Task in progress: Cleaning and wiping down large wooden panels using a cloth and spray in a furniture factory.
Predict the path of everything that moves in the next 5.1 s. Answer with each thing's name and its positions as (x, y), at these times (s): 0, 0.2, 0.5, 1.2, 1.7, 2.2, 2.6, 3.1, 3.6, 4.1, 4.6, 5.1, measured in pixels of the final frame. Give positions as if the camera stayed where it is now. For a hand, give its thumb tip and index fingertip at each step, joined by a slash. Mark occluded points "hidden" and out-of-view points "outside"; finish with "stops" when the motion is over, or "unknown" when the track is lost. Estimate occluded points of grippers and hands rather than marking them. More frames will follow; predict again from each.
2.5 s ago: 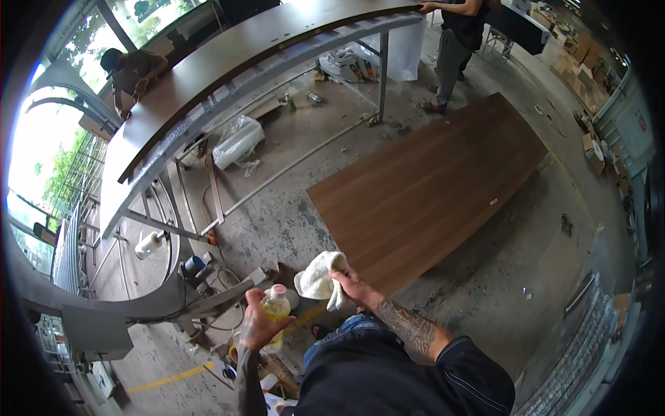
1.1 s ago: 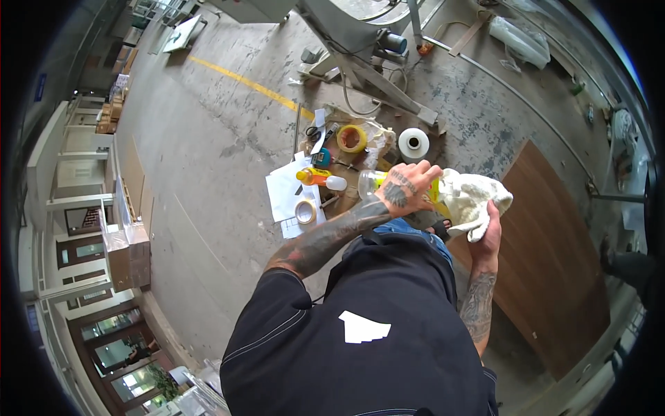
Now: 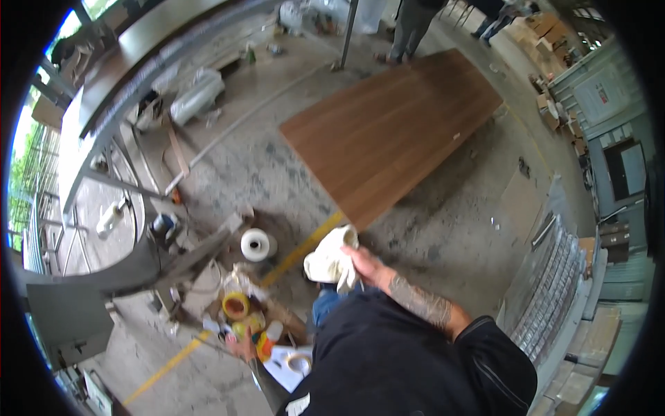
white cloth: (330, 260) (343, 253) (393, 225) (378, 244) (390, 194) (336, 200) (283, 124) (285, 130) (308, 165) (368, 234) (302, 125) (297, 118)
clear bottle with yellow label: (247, 330) (236, 321) (242, 318) (242, 328) (243, 322) (243, 322) (243, 322) (243, 322) (243, 322) (243, 322) (243, 322) hidden
left hand: (246, 326)/(225, 332) (239, 324)/(224, 327) (237, 314)/(224, 327) (238, 320)/(222, 328) (324, 286)/(305, 277) (334, 239)/(318, 231) (324, 217)/(311, 216) (320, 212)/(312, 215) (336, 226)/(328, 226) (337, 236)/(332, 229) (325, 218)/(317, 216) (317, 214)/(312, 214)
right hand: (341, 246)/(332, 244) (353, 239)/(343, 241) (404, 211)/(393, 216) (392, 231)/(382, 234) (393, 195)/(390, 194) (337, 216)/(330, 197) (289, 136)/(280, 127) (293, 142)/(290, 139) (319, 178)/(311, 174) (376, 244)/(365, 237) (297, 143)/(297, 130) (296, 133)/(295, 122)

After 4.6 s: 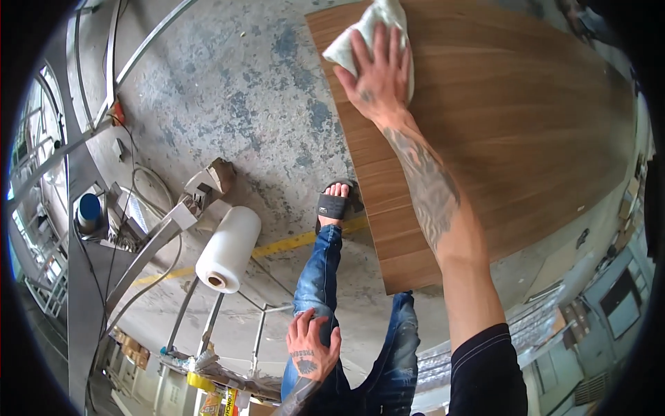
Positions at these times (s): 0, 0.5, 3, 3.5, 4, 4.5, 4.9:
white cloth: (372, 40) (366, 12) (404, 203) (338, 145) (343, 85) (512, 200) (522, 208)
left hand: (334, 332)/(323, 320) (324, 323)/(315, 313) (349, 323)/(346, 313) (332, 321)/(323, 312) (313, 315)/(306, 306) (314, 307)/(308, 300) (366, 351)/(360, 346)
right hand: (339, 82)/(352, 45) (346, 51)/(356, 19) (409, 218)/(412, 207) (351, 155)/(340, 129) (322, 124)/(322, 93) (492, 200)/(510, 198) (503, 227)/(513, 217)

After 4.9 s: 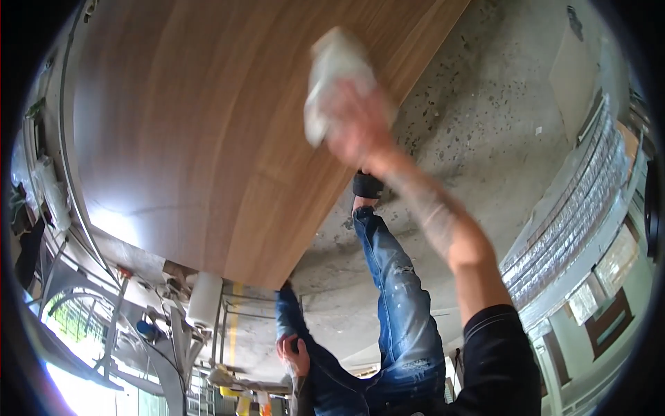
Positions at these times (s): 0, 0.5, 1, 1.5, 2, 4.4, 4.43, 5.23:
white cloth: (337, 79) (327, 208) (369, 134) (280, 279) (252, 81) (84, 64) (85, 72) (145, 50)
left hand: (301, 341)/(295, 338) (361, 341)/(356, 336) (326, 352)/(318, 346) (345, 338)/(336, 332) (405, 314)/(381, 310) (196, 258)/(214, 251) (197, 256)/(214, 249) (199, 271)/(217, 265)
right hand: (332, 133)/(323, 111) (313, 215)/(337, 194) (355, 144)/(383, 125) (272, 278)/(278, 260) (292, 96)/(268, 82) (98, 72)/(86, 76) (93, 71)/(83, 74) (169, 52)/(137, 59)

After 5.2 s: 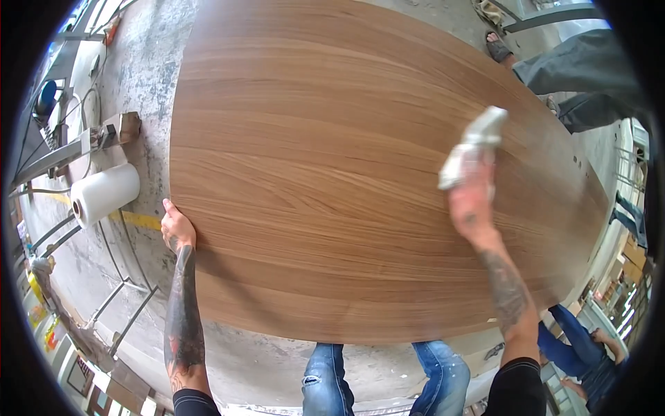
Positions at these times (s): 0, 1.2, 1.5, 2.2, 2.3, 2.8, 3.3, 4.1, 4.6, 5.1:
white cloth: (474, 146) (403, 23) (581, 176) (505, 200) (490, 206) (532, 271) (523, 314) (543, 310) (556, 302) (522, 285)
left hand: (164, 196)/(174, 207) (166, 190)/(175, 202) (171, 184)/(176, 195) (288, 359)/(271, 349) (316, 361)/(299, 350) (403, 407)/(394, 395) (392, 406)/(385, 396) (433, 314)/(414, 310) (449, 276)/(429, 275) (433, 319)/(416, 320)
right hand: (461, 170)/(470, 136) (412, 50)/(419, 37) (560, 158)/(569, 150) (494, 225)/(497, 215) (487, 233)/(491, 219) (511, 274)/(525, 265) (505, 305)/(519, 303) (538, 304)/(539, 308) (555, 299)/(555, 301) (518, 300)/(526, 285)

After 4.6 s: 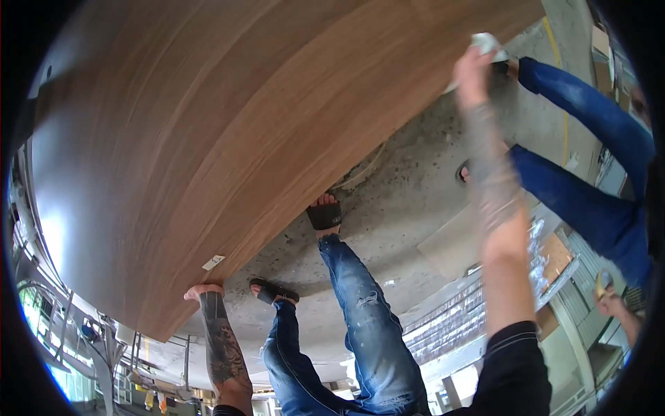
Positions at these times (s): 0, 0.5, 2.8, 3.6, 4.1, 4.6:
white cloth: (484, 48) (188, 200) hidden (52, 77) hidden hidden
left hand: (179, 247)/(196, 243) (189, 295)/(212, 290) (183, 295)/(188, 312) (102, 135)/(71, 162) unknown
right hand: (466, 46)/(485, 46) (218, 213)/(196, 188) unknown

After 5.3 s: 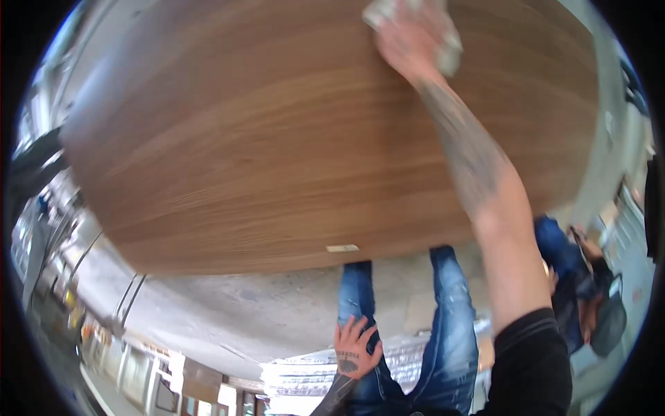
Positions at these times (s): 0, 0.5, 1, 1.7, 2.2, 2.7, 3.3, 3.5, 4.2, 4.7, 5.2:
white cloth: (418, 26) (406, 155) (423, 197) (469, 206) (455, 201) (449, 201) (527, 199) (547, 195) (487, 209) (448, 212) (482, 208)
left hand: (372, 338)/(365, 320) (344, 324)/(340, 310) (343, 317)/(341, 308) (370, 323)/(366, 317) (376, 313)/(374, 305) (420, 286)/(416, 279) (431, 262)/(428, 248) (434, 255)/(434, 239) (431, 257)/(425, 240) (378, 272)/(383, 259) (391, 258)/(396, 245)
right hand: (355, 27)/(365, 2) (395, 193)/(397, 163) (404, 221)/(421, 195) (447, 214)/(473, 199) (435, 228)/(450, 204) (441, 225)/(442, 211) (520, 213)/(526, 199) (529, 205)/(538, 197) (475, 232)/(482, 216) (447, 223)/(445, 223) (497, 214)/(496, 202)

